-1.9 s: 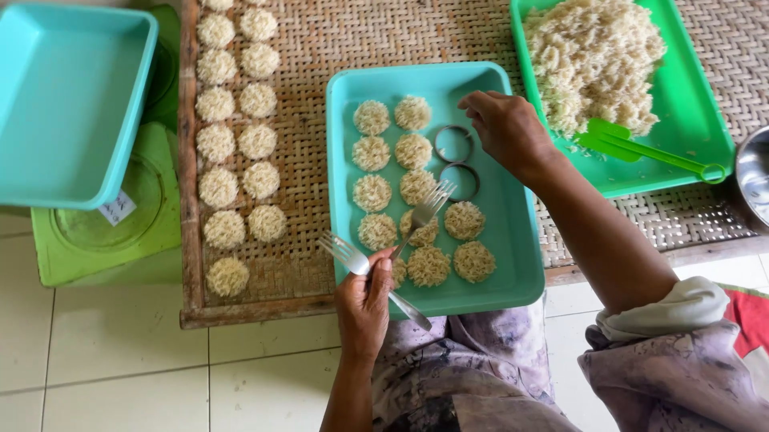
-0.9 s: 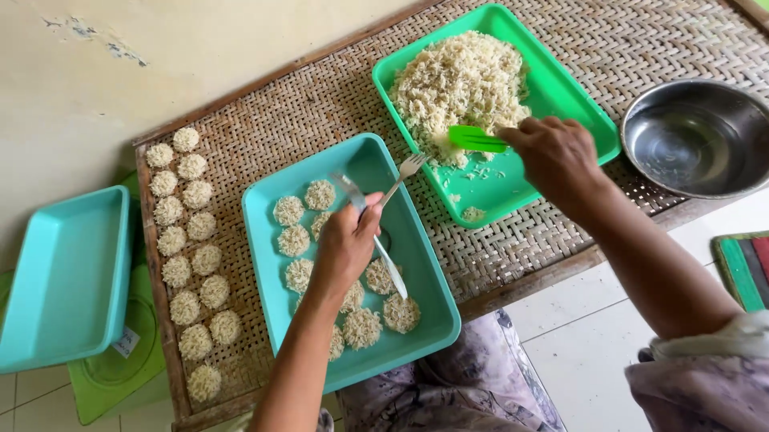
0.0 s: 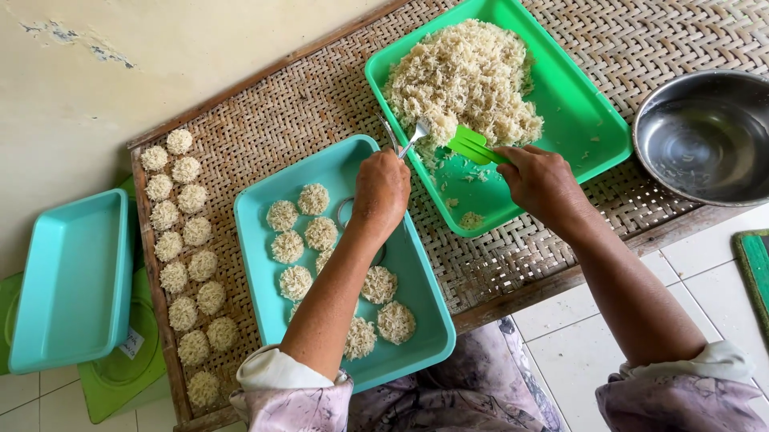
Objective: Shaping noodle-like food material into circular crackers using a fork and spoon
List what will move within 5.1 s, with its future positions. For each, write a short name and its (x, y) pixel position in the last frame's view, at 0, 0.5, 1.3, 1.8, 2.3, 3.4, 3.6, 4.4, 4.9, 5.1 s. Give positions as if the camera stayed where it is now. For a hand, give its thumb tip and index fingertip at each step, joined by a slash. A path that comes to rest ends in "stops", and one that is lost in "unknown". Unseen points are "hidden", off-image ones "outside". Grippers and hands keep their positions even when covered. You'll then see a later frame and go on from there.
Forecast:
metal fork: (406, 148) (410, 149) (310, 299) (311, 299) (313, 300) (315, 301) (319, 303) (314, 286) (332, 265) (356, 245)
metal fork: (394, 150) (395, 181) (300, 341) (300, 337) (306, 333) (306, 332) (311, 332) (304, 322) (313, 311) (341, 287)
green plastic spatula: (499, 158) (508, 160) (386, 262) (377, 254) (371, 264) (367, 251) (349, 246) (388, 257) (533, 144) (541, 149)
clump of sticky rice: (442, 127) (456, 116) (340, 248) (351, 255) (346, 261) (361, 256) stops
left hand: (398, 163)/(397, 163) (402, 168)/(401, 180) (301, 329)/(308, 309) (293, 322)/(300, 306) (303, 321)/(313, 307) (307, 327)/(317, 312) (312, 325)/(318, 318) (303, 308)/(317, 302) (317, 293)/(322, 274) (341, 265)/(345, 251)
right hand: (499, 167)/(493, 150) (512, 172)/(505, 148) (408, 257)/(391, 250) (422, 251)/(395, 249) (408, 256)/(386, 254) (397, 236)/(382, 234) (379, 235)/(365, 231) (418, 242)/(398, 244) (549, 143)/(540, 131) (560, 148)/(545, 134)

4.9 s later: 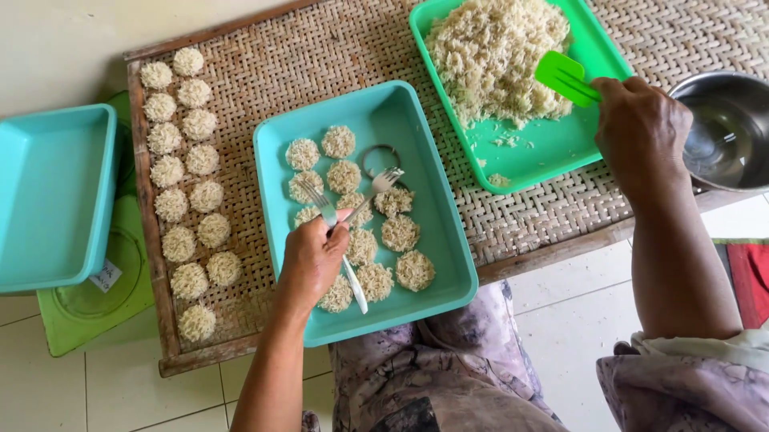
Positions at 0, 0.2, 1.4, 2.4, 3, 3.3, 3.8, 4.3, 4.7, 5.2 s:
metal fork: (364, 203) (394, 183) (469, 116) (477, 123) (352, 169) (352, 179) (357, 176) (350, 164) (337, 171) (342, 175)
metal fork: (340, 247) (373, 225) (458, 120) (463, 134) (337, 198) (343, 202) (351, 201) (338, 195) (329, 196) (332, 201)
green plastic spatula: (595, 96) (596, 105) (586, 117) (584, 131) (449, 157) (419, 165) (415, 171) (515, 147) (524, 152) (524, 152)
clump of sticky rice: hidden hidden hidden (511, 99) (389, 132) (383, 149) (384, 156) stops
left hand: (347, 228)/(351, 212) (378, 201)/(379, 189) (465, 128)/(456, 129) (470, 136)/(469, 138) (336, 191)/(347, 186) (344, 202)/(352, 194) (349, 190)/(355, 181) (336, 185)/(340, 171) (327, 189)/(336, 176) (330, 196)/(339, 184)
right hand: (607, 99)/(598, 86) (610, 109)/(596, 93) (593, 124)/(579, 110) (578, 136)/(568, 120) (465, 142)/(452, 133) (454, 152)/(435, 144) (452, 155)/(430, 147) (514, 98)/(510, 99) (433, 109)/(431, 112) (385, 140)/(385, 141)

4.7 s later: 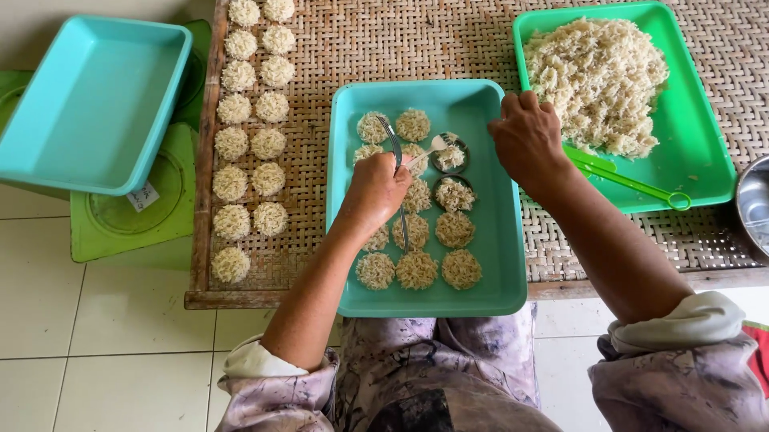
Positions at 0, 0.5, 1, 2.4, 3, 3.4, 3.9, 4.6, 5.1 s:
metal fork: (416, 158) (416, 164) (412, 164) (411, 153) (436, 155) (413, 177) stops
metal fork: (400, 180) (398, 186) (392, 188) (390, 184) (423, 167) (540, 150) (549, 149) (498, 141) (501, 134)
left hand: (404, 172)/(410, 163) (400, 181)/(408, 173) (394, 177)/(400, 170) (392, 172)/(397, 165) (430, 170)/(419, 165) (403, 191)/(409, 173) (404, 192)/(406, 174) (401, 192)/(412, 179) (401, 191)/(413, 178)
right hand: (507, 130)/(502, 132) (456, 145)/(456, 145) (464, 147)/(464, 146) (474, 147)/(468, 134) (453, 209)/(452, 191) (560, 180)/(559, 156) (628, 142)/(628, 141) (517, 137)/(511, 136) (523, 128)/(514, 128)

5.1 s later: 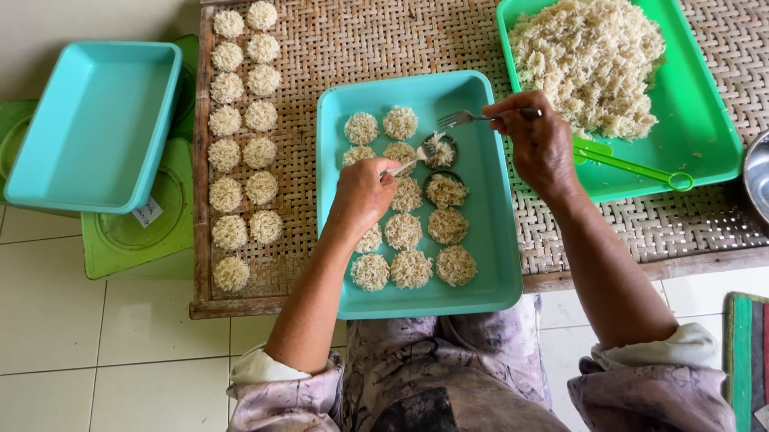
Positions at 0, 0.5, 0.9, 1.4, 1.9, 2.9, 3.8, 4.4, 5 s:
metal fork: (487, 116) (491, 127) (479, 136) (493, 138) (492, 131) (490, 127) (486, 129) (492, 129) (466, 137)
right hand: (508, 109)/(499, 109) (517, 117)/(507, 118) (500, 127)/(491, 129) (523, 124)/(512, 125) (520, 120)/(508, 120) (514, 122)/(501, 123) (516, 118)/(504, 119) (524, 122)/(513, 123) (488, 128)/(478, 131)

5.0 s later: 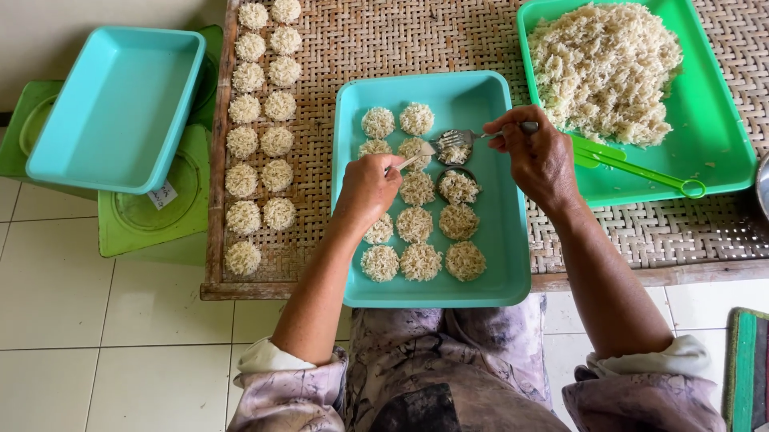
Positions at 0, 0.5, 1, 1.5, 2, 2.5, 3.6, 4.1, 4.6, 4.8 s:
metal fork: (407, 162) (409, 159) (414, 164) (415, 165) (412, 169) (419, 168) (427, 160) (428, 154) (413, 163) (403, 156)
metal fork: (485, 134) (481, 135) (507, 127) (503, 143) (497, 144) (508, 139) (514, 127) (505, 137) (499, 142) (491, 145)
left hand: (396, 175)/(405, 165) (399, 173)/(410, 162) (405, 177)/(415, 165) (402, 180)/(414, 169) (399, 182)/(411, 171) (406, 183)/(416, 172) (419, 171)/(429, 161) (418, 166)/(427, 157) (400, 176)/(409, 165) (389, 168)/(400, 154)
right hand: (508, 126)/(497, 129) (499, 128)/(490, 128) (535, 121)/(524, 123) (528, 136)/(518, 135) (520, 137)/(507, 138) (530, 127)/(522, 130) (535, 119)/(525, 122) (529, 130)/(519, 131) (515, 137)/(504, 137) (510, 139)/(500, 138)

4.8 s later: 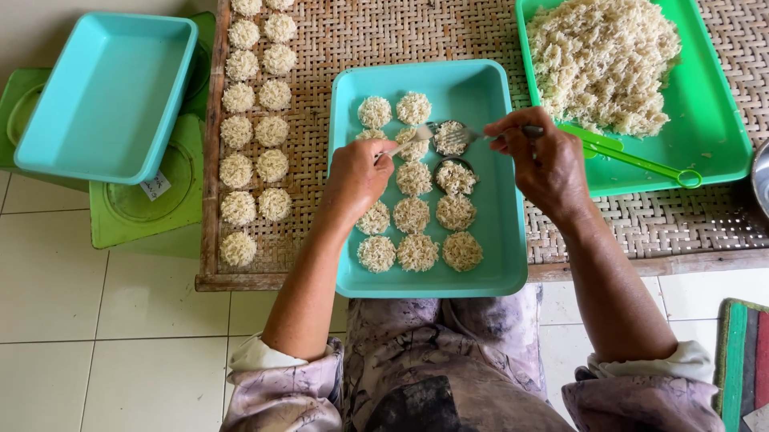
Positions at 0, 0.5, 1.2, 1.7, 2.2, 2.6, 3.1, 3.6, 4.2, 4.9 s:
metal fork: (400, 148) (394, 153) (402, 157) (403, 172) (415, 180) (418, 182) (412, 182) (422, 195) (414, 189) (416, 192)
metal fork: (489, 136) (485, 131) (479, 132) (504, 159) (496, 158) (503, 163) (523, 174) (497, 168) stops
left hand: (386, 160)/(396, 145) (380, 167)/(390, 154) (391, 170)/(403, 158) (389, 186)/(402, 175) (401, 193)/(411, 182) (404, 197)/(415, 187) (396, 197)/(409, 182) (404, 207)/(417, 194) stops
right hand: (508, 129)/(498, 128) (505, 123)/(495, 125) (499, 122)/(489, 126) (524, 151)/(512, 149) (513, 152)/(505, 152) (526, 154)/(514, 155) (550, 160)/(539, 166) (518, 158)/(507, 163) (532, 161)/(520, 165) (521, 161)/(510, 165)

